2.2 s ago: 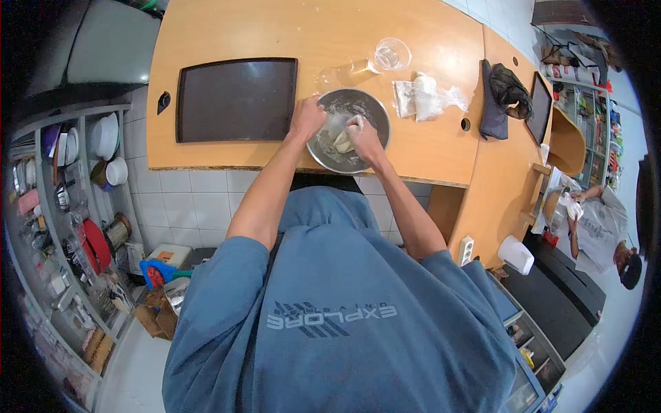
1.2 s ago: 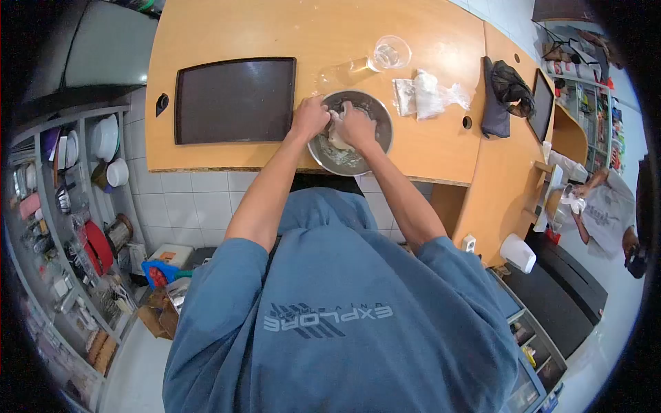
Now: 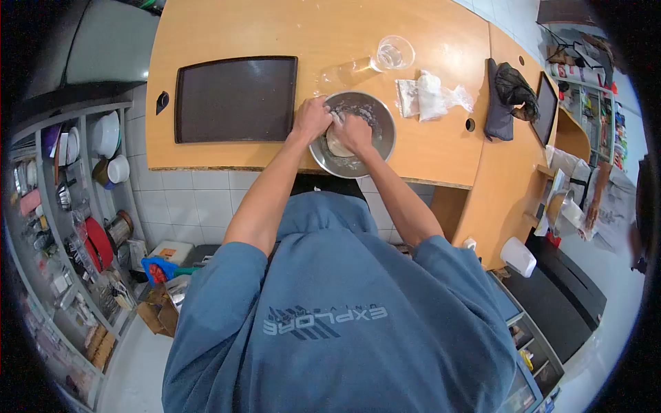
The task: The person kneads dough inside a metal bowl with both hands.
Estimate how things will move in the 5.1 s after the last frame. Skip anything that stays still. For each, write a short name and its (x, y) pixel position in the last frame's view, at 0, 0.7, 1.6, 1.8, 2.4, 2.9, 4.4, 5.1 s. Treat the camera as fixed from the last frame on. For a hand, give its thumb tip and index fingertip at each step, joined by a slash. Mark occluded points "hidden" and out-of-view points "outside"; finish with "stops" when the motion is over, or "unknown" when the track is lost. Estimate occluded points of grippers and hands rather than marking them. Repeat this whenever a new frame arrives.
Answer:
right hand: (334, 116)/(342, 120) (331, 146)/(341, 140) (330, 115)/(341, 125) (344, 116)/(349, 122) (326, 142)/(335, 141) (329, 124)/(338, 127) (326, 130)/(334, 126) (327, 148)/(338, 143)

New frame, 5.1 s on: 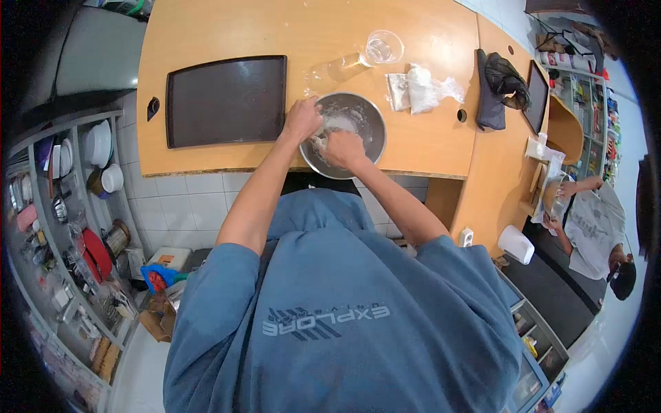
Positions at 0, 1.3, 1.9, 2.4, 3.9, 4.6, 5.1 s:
lump of pale dough: (325, 145) (338, 142) (326, 143) (329, 144) (335, 136) (327, 142) (326, 146)
right hand: (320, 145)/(331, 140) (334, 118)/(338, 127) (323, 146)/(327, 135) (325, 123)/(332, 119) (328, 111)/(336, 121) (324, 143)/(327, 131) (320, 125)/(325, 122)

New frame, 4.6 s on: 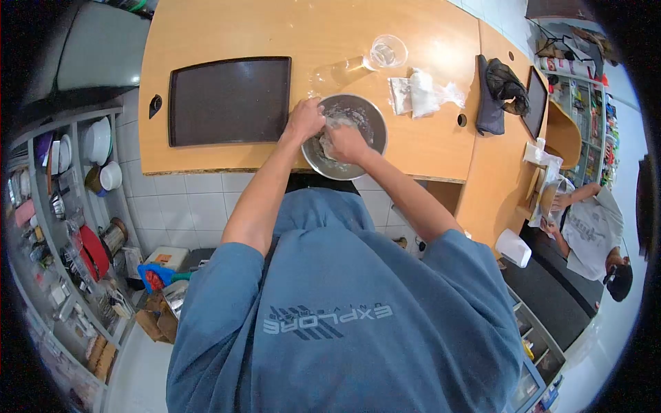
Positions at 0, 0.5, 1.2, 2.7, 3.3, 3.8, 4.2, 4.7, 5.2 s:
right hand: (326, 145)/(330, 133) (323, 127)/(328, 124) (322, 140)/(329, 136) (318, 147)/(328, 142) (324, 124)/(330, 126) (323, 132)/(337, 126) (323, 143)/(330, 140) (327, 121)/(335, 121) (321, 144)/(327, 139)

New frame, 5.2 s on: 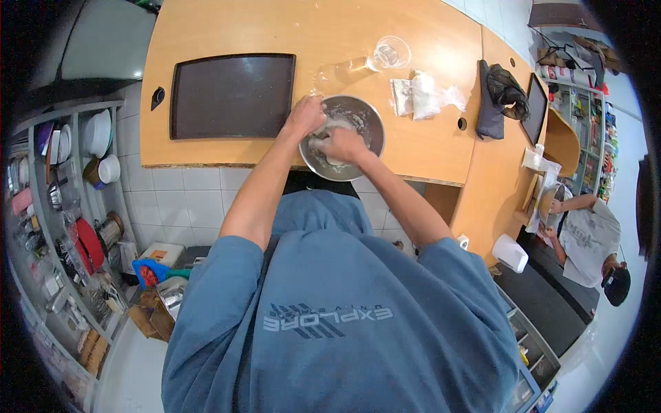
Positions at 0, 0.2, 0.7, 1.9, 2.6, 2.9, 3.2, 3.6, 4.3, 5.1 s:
right hand: (322, 141)/(328, 137) (325, 145)/(331, 135) (323, 134)/(329, 127) (322, 135)/(327, 131) (328, 144)/(334, 127) (331, 147)/(331, 131) (327, 140)/(331, 134) (318, 142)/(323, 134) (338, 112)/(337, 124) (324, 141)/(332, 139)

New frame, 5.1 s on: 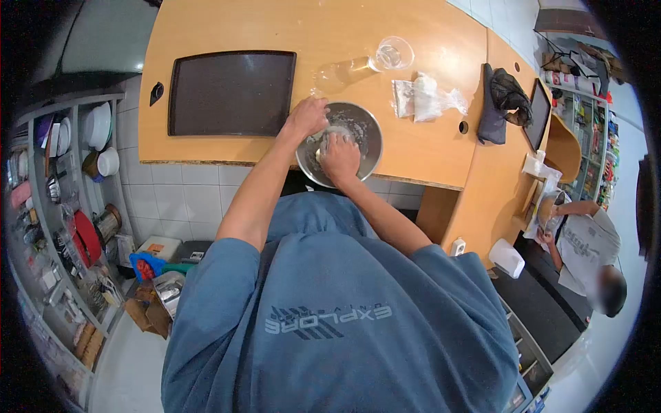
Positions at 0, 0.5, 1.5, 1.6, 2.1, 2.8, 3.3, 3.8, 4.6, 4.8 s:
lump of pale dough: (325, 152) (324, 145) (321, 148) (320, 145) (329, 147) (324, 151) (335, 144) (333, 141) (323, 135) (335, 137)
right hand: (323, 142)/(331, 140) (321, 125)/(331, 125) (317, 142)/(324, 136) (318, 136)/(326, 131) (326, 119)/(332, 123) (314, 147)/(322, 144) (314, 129)/(322, 131) (328, 115)/(333, 119) (316, 121)/(327, 124) (339, 107)/(333, 111)

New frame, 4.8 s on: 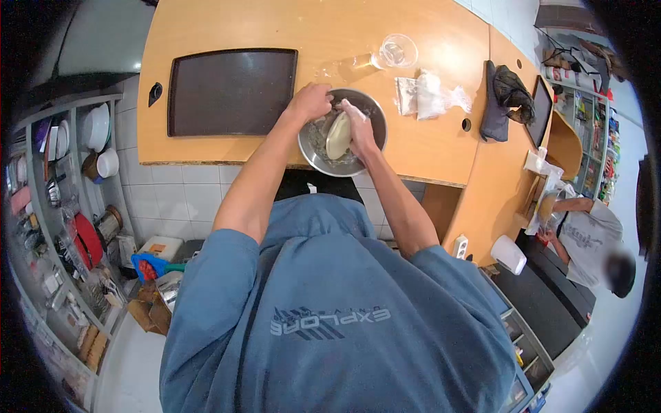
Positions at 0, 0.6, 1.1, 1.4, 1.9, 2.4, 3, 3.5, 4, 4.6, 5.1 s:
lump of pale dough: (339, 136) (341, 137) (329, 139) (328, 130) (338, 138) (329, 147) (339, 126) (341, 136) (339, 135) (341, 132) (334, 131)
left hand: (330, 98)/(328, 95) (311, 104)/(313, 93) (313, 107)/(315, 98) (312, 106)/(313, 97) (313, 108)/(315, 100) (314, 111)/(317, 101) (314, 105)/(316, 96) stops
right hand: (343, 106)/(336, 110) (336, 130)/(352, 127) (326, 132)/(332, 128) (325, 121)/(329, 116) (328, 113)/(334, 115) (324, 147)/(329, 138) (334, 118)/(337, 107) (332, 141)/(337, 122) (332, 134)/(344, 123) (336, 107)/(344, 112) (328, 131)/(338, 115)

